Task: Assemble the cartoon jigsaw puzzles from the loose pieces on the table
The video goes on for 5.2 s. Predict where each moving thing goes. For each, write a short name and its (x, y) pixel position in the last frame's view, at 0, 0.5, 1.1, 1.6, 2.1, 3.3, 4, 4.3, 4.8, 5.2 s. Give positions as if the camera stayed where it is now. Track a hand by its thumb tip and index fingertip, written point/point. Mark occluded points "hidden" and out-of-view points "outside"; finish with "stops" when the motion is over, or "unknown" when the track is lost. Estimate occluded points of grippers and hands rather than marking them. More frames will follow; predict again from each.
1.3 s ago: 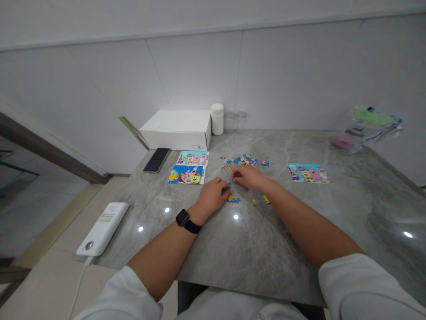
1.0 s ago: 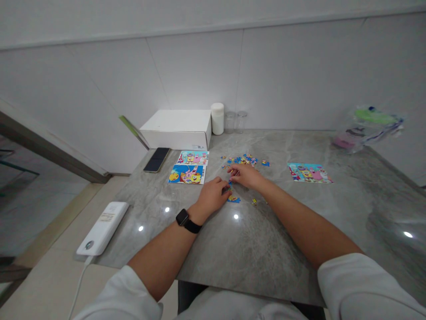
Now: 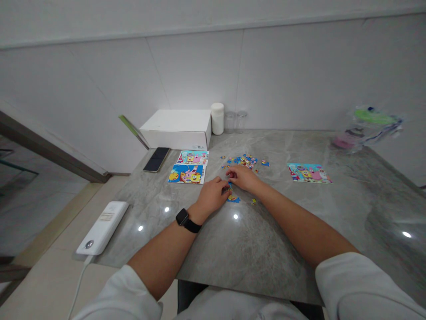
small blue jigsaw piece: hidden hidden hidden hidden (238, 157) (234, 157) (243, 167) (246, 169) (244, 172) (243, 172)
left hand: (230, 192)/(229, 190) (230, 192)/(229, 189) (227, 186)/(229, 185) (232, 161)/(231, 160) (236, 160)/(235, 158) (234, 157)/(230, 159) (244, 167)/(238, 171) (247, 171)/(243, 175) (246, 172)/(241, 176) (243, 171)/(239, 176)
right hand: (231, 179)/(227, 176) (242, 157)/(241, 154) (274, 175)/(268, 174) (273, 176)/(267, 170) (271, 177)/(263, 174) (269, 178)/(262, 176) (244, 168)/(245, 171) (248, 168)/(248, 171) (244, 171)/(245, 174) (245, 176)/(241, 169)

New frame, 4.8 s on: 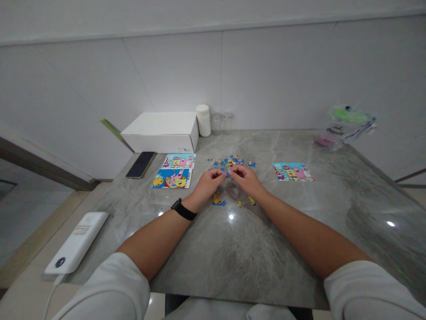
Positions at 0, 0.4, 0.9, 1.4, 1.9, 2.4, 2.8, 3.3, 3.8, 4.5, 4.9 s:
small blue jigsaw piece: (228, 174) (226, 174) (230, 174) (234, 182) stops
blue edge jigsaw piece: hidden hidden hidden hidden hidden hidden (220, 162) (225, 160) (220, 176) (216, 180) (217, 181)
left hand: (229, 175)/(226, 179) (227, 173)/(224, 178) (217, 166)/(218, 167) unknown
right hand: (228, 173)/(230, 176) (230, 178)/(225, 171) (233, 177)/(229, 174) (238, 184)/(235, 183) (241, 172)/(238, 170) (226, 163)/(226, 161) (224, 164)/(223, 162) (229, 163)/(227, 162) (225, 177)/(222, 178) (220, 181)/(220, 182) (220, 180)/(219, 181)

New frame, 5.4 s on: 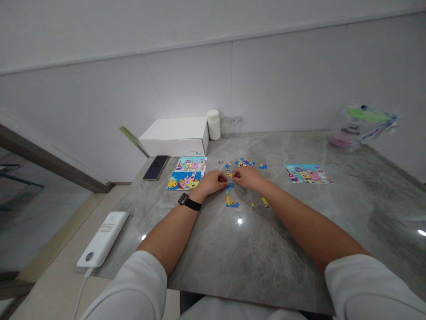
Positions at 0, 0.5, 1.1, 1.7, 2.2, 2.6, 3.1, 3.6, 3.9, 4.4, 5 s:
left hand: (227, 185)/(226, 183) (227, 185)/(226, 184) (228, 185)/(226, 185) (218, 165)/(220, 172) (217, 165)/(220, 170) (217, 164)/(222, 171) (217, 164)/(223, 170) stops
right hand: (234, 180)/(233, 181) (235, 186)/(231, 185) (236, 185)/(233, 184) (257, 156)/(255, 156) (247, 185)/(248, 183) (246, 167)/(247, 167) (239, 165)/(239, 162) (238, 167)/(237, 164) (241, 163)/(238, 161) (243, 162)/(240, 160) (243, 158)/(239, 157)

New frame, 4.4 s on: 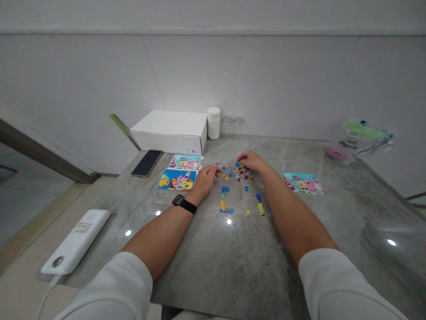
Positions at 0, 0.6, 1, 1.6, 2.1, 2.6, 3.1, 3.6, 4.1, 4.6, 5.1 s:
blue edge jigsaw piece: hidden hidden (235, 165) (234, 164) (236, 154) (238, 177) (236, 183) (235, 183) (230, 189) stops
left hand: (215, 165)/(223, 173) (215, 164)/(222, 174) (215, 165)/(222, 174) (216, 165)/(223, 174) (222, 170)/(223, 173) (231, 180)/(231, 181) (234, 184)/(232, 186) (235, 182)/(231, 186) (226, 184)/(226, 185) (225, 188)/(226, 189) (225, 188)/(227, 189)
right hand: (240, 165)/(237, 162) (240, 161)/(236, 159) (237, 166)/(235, 165) (236, 167)/(234, 165) (239, 155)/(237, 154) (242, 178)/(240, 179) (238, 183)/(236, 184) (238, 187)/(233, 183) (235, 191)/(232, 189) stops

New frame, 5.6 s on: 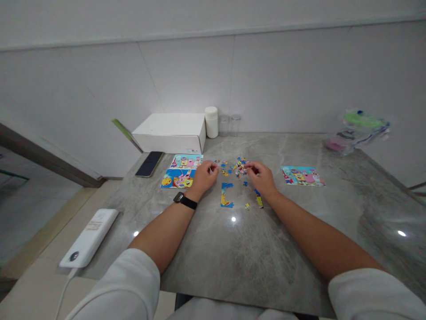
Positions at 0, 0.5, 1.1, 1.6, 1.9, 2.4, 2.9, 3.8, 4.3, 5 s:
left hand: (217, 169)/(217, 171) (208, 162)/(208, 164) (211, 163)/(210, 166) (212, 164)/(212, 166) (213, 164)/(213, 166) (212, 175)/(217, 163) (222, 175)/(224, 171) stops
right hand: (247, 170)/(243, 169) (253, 166)/(249, 166) (255, 166)/(251, 166) (255, 161)/(251, 158) (246, 164)/(240, 163) (240, 170)/(233, 168) (249, 165)/(242, 163) (254, 165)/(246, 159) (255, 164)/(248, 158) (253, 164)/(244, 158)

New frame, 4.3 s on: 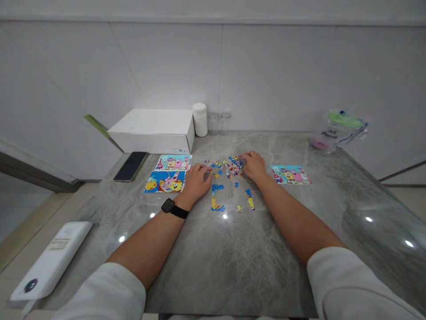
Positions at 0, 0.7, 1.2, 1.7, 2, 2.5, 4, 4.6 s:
blue patterned jigsaw piece: hidden hidden hidden hidden hidden hidden (228, 156) (225, 176)
left hand: (209, 176)/(212, 170) (210, 175)/(213, 171) (210, 174)/(213, 170) (210, 173)/(213, 170) (211, 173)/(213, 170) (210, 173)/(213, 169) (209, 172)/(212, 167) (222, 177)/(222, 179)
right hand: (246, 163)/(239, 157) (243, 164)/(234, 157) (237, 157)/(234, 156) (239, 159)/(238, 157) (239, 156)/(238, 155) (234, 152)/(233, 151) (231, 157)/(230, 156) (226, 177)/(227, 178)

